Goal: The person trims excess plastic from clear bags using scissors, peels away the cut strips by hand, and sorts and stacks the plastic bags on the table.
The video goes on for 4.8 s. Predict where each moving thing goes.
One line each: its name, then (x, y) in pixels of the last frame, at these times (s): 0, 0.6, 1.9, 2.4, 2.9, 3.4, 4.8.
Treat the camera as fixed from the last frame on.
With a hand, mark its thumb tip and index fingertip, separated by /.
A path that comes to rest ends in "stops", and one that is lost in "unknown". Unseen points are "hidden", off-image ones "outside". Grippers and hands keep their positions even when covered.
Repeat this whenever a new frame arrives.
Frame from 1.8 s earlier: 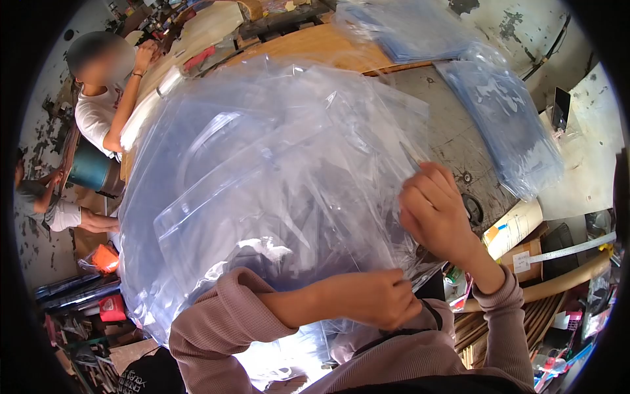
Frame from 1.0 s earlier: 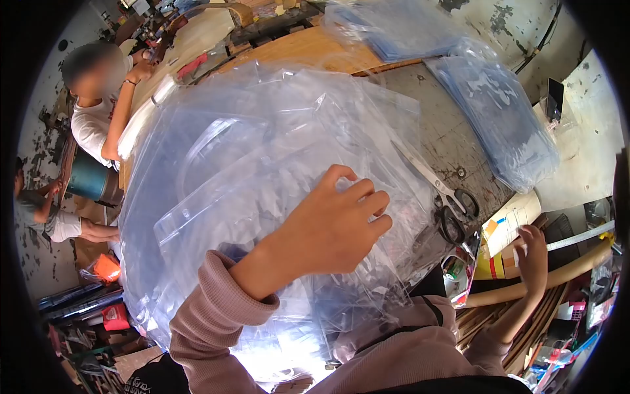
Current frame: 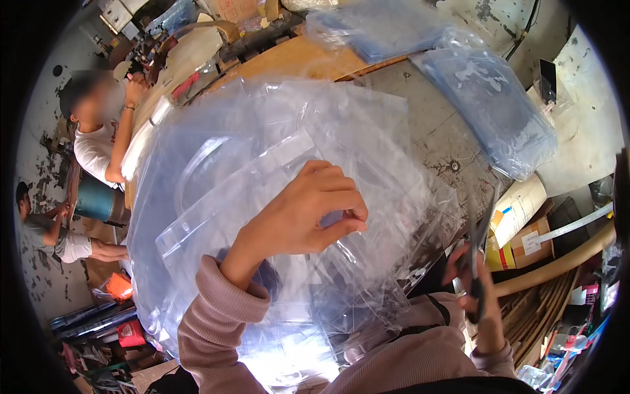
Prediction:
black-handled scissors: (476, 244) (398, 289) (395, 283) (386, 275) (386, 276) (381, 277) (380, 278)
left hand: (358, 231)/(355, 222) (356, 214)/(364, 196) (352, 200)/(340, 194) (354, 197)/(341, 195) (352, 198)/(340, 194) (347, 200)/(339, 193) (346, 198)/(334, 194)
right hand: (451, 305)/(451, 255) (399, 337)/(404, 299) (393, 321)/(407, 286) (386, 319)/(399, 285) (389, 318)/(401, 284) (391, 323)/(399, 283) (383, 323)/(399, 279)

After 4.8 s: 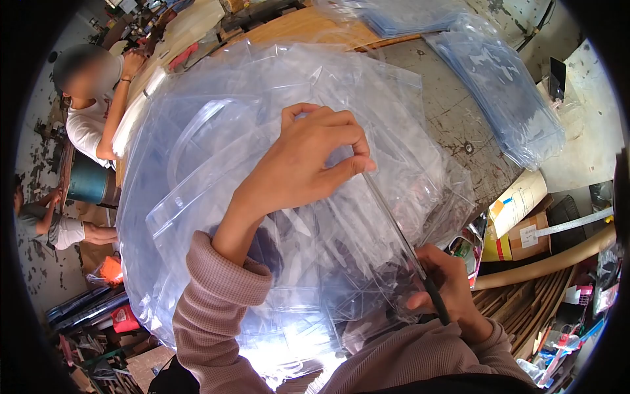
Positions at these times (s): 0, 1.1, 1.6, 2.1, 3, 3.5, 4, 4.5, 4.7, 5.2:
black-handled scissors: (412, 258) (411, 250) (411, 249) (412, 246) (413, 249) (410, 244) (410, 246) (411, 247) (412, 241) (456, 171)
left hand: (365, 168)/(353, 163) (363, 153)/(347, 151) (364, 152)/(349, 151) (363, 151)/(348, 150) (361, 142)/(348, 140) (357, 133)/(342, 131) (354, 132)/(340, 131) (356, 130)/(343, 128) (356, 129)/(341, 129) (356, 135)/(344, 131)
right hand: (400, 310)/(413, 262) (400, 304)/(410, 257) (405, 303)/(412, 254) (400, 302)/(414, 256) (396, 301)/(411, 254) (394, 295)/(410, 245) (393, 294)/(408, 246) (391, 299)/(409, 250) (395, 295)/(411, 251) (454, 210)/(471, 172)

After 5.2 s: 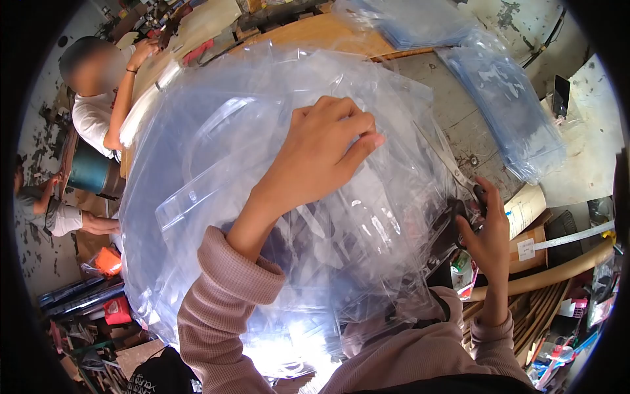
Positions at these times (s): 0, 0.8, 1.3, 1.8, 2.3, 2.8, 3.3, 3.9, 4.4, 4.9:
black-handled scissors: (461, 182) (454, 170) stops
clear plastic bag: (292, 207) (293, 204) (291, 205) (292, 206) (299, 207) (325, 224) (326, 217) (318, 237) (308, 232) (379, 220)
left hand: (373, 143)/(361, 138) (384, 161)/(373, 154) (397, 249)/(394, 250) (403, 263)/(404, 258) (411, 280)/(391, 274) (417, 302)/(381, 288) (417, 302)/(376, 283) (415, 227)/(406, 220) (296, 334)/(262, 328) (382, 322)/(380, 295)
right hand: (457, 219)/(475, 184) (406, 217)/(406, 212) (403, 211)/(405, 206) (441, 106)/(442, 97) (512, 195)/(521, 201) (418, 303)/(420, 286) (423, 297)/(412, 295) (438, 280)/(445, 265) (483, 230)/(481, 223) (387, 309)/(387, 269)

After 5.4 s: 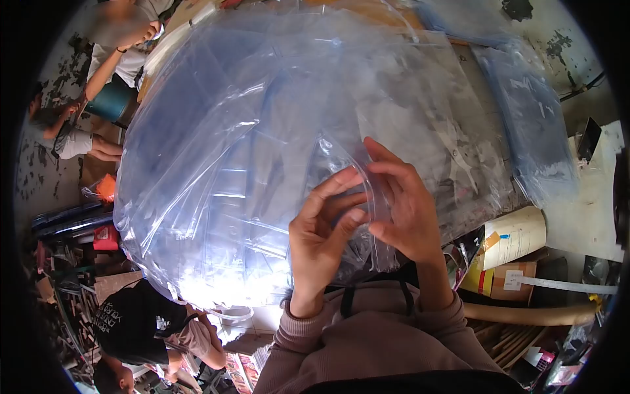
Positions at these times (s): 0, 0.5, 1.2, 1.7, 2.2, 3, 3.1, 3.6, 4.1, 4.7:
clear plastic bag: (389, 133) (395, 140) (397, 141) (395, 138) (390, 141) (403, 119) (483, 106) (529, 125) stops
clear plastic bag: hidden hidden hidden hidden hidden hidden hidden hidden (251, 148) (318, 153)
left hand: (365, 217)/(343, 170) (353, 215)/(347, 190) (358, 218)/(346, 205) (359, 217)/(344, 198) (371, 215)/(336, 175) (341, 237)/(346, 223) (330, 249)/(337, 247) (304, 276)/(309, 271) (212, 229)/(178, 196) (358, 266)/(357, 251)
right hand: (366, 228)/(370, 166) (360, 236)/(371, 183) (412, 186)/(412, 196) (414, 193)/(413, 199) (411, 201)/(408, 200) (482, 234)/(486, 179) (562, 214)/(557, 163) unknown

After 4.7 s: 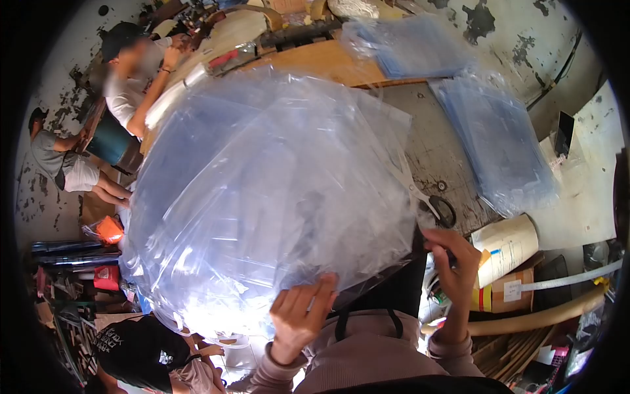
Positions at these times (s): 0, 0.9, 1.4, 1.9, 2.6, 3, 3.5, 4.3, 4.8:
clear plastic bag: (290, 202) (283, 201) (264, 219) (254, 230) (255, 215) (253, 212) (245, 229) (261, 213) (257, 212)
left hand: (332, 291)/(328, 277) (305, 291)/(311, 285) (295, 259)/(287, 263) (284, 262)/(235, 247) (313, 242)/(261, 204) (307, 244)/(279, 206) (278, 269)/(262, 276) (181, 295)/(171, 279) (322, 260)/(311, 240)
right hand: (432, 245)/(431, 238) (362, 279)/(363, 259) (332, 285)/(326, 281) (337, 275)/(326, 271) (344, 261)/(335, 262) (342, 260)/(335, 262) (337, 264)/(334, 266) (373, 244)/(392, 219) (343, 300)/(328, 275)

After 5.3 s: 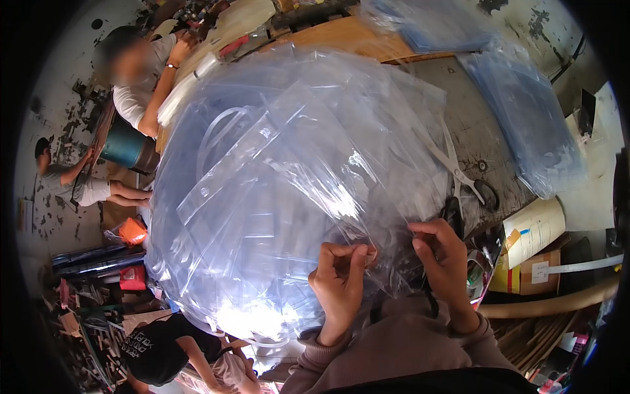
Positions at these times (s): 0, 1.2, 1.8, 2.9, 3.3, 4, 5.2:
clear plastic bag: (295, 202) (500, 129) (538, 122) stops
clear plastic bag: hidden hidden (237, 199) (308, 198) (310, 168) (325, 164) (342, 179)
left hand: (361, 247)/(354, 251) (364, 305)/(348, 291) (267, 257)/(246, 237) (380, 276)/(311, 305) (373, 267)/(334, 229) (338, 255)/(343, 232) (288, 235)/(252, 215)
right hand: (414, 246)/(413, 228) (568, 199)/(568, 188) (538, 207)/(541, 198) (397, 292)/(401, 279) (375, 270)/(384, 268) (393, 220)/(388, 236) (380, 270)/(384, 270)

